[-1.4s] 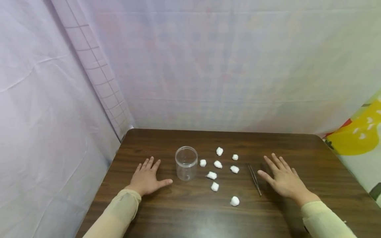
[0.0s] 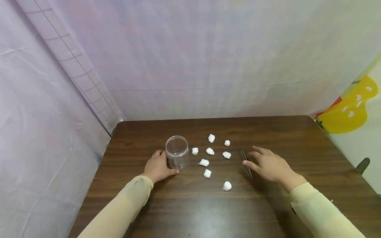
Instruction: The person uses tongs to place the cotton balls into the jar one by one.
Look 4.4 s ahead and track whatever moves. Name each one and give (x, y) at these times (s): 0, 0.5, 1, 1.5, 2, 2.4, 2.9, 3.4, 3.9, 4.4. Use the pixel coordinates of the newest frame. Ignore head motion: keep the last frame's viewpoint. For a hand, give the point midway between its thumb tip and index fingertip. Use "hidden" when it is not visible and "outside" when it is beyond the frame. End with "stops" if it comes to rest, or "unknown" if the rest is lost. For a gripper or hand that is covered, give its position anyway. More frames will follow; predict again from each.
metal tongs: (246, 163) (246, 163) (245, 162) (247, 158) (243, 153) (240, 153) (237, 154) (237, 154) (233, 146) (200, 135)
white cotton ball: (227, 155) (227, 155) (227, 155) (227, 155) (227, 155) (227, 155) (227, 155) (226, 155) (220, 147) (187, 137)
right hand: (250, 157) (250, 156) (248, 160) (249, 155) (246, 153) (243, 155) (242, 156) (245, 155) (240, 147) (208, 136)

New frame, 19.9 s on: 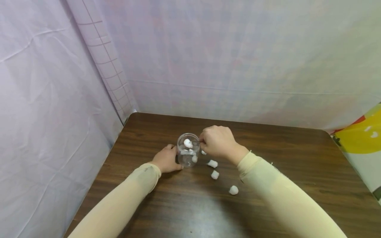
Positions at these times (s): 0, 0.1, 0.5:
white cotton ball: hidden (188, 143) (191, 156)

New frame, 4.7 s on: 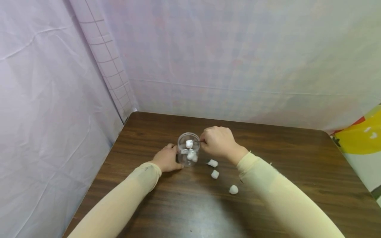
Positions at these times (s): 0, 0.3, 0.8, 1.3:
metal tongs: hidden (202, 141) (203, 141) (218, 137)
white cotton ball: hidden (190, 144) (193, 151) (193, 151)

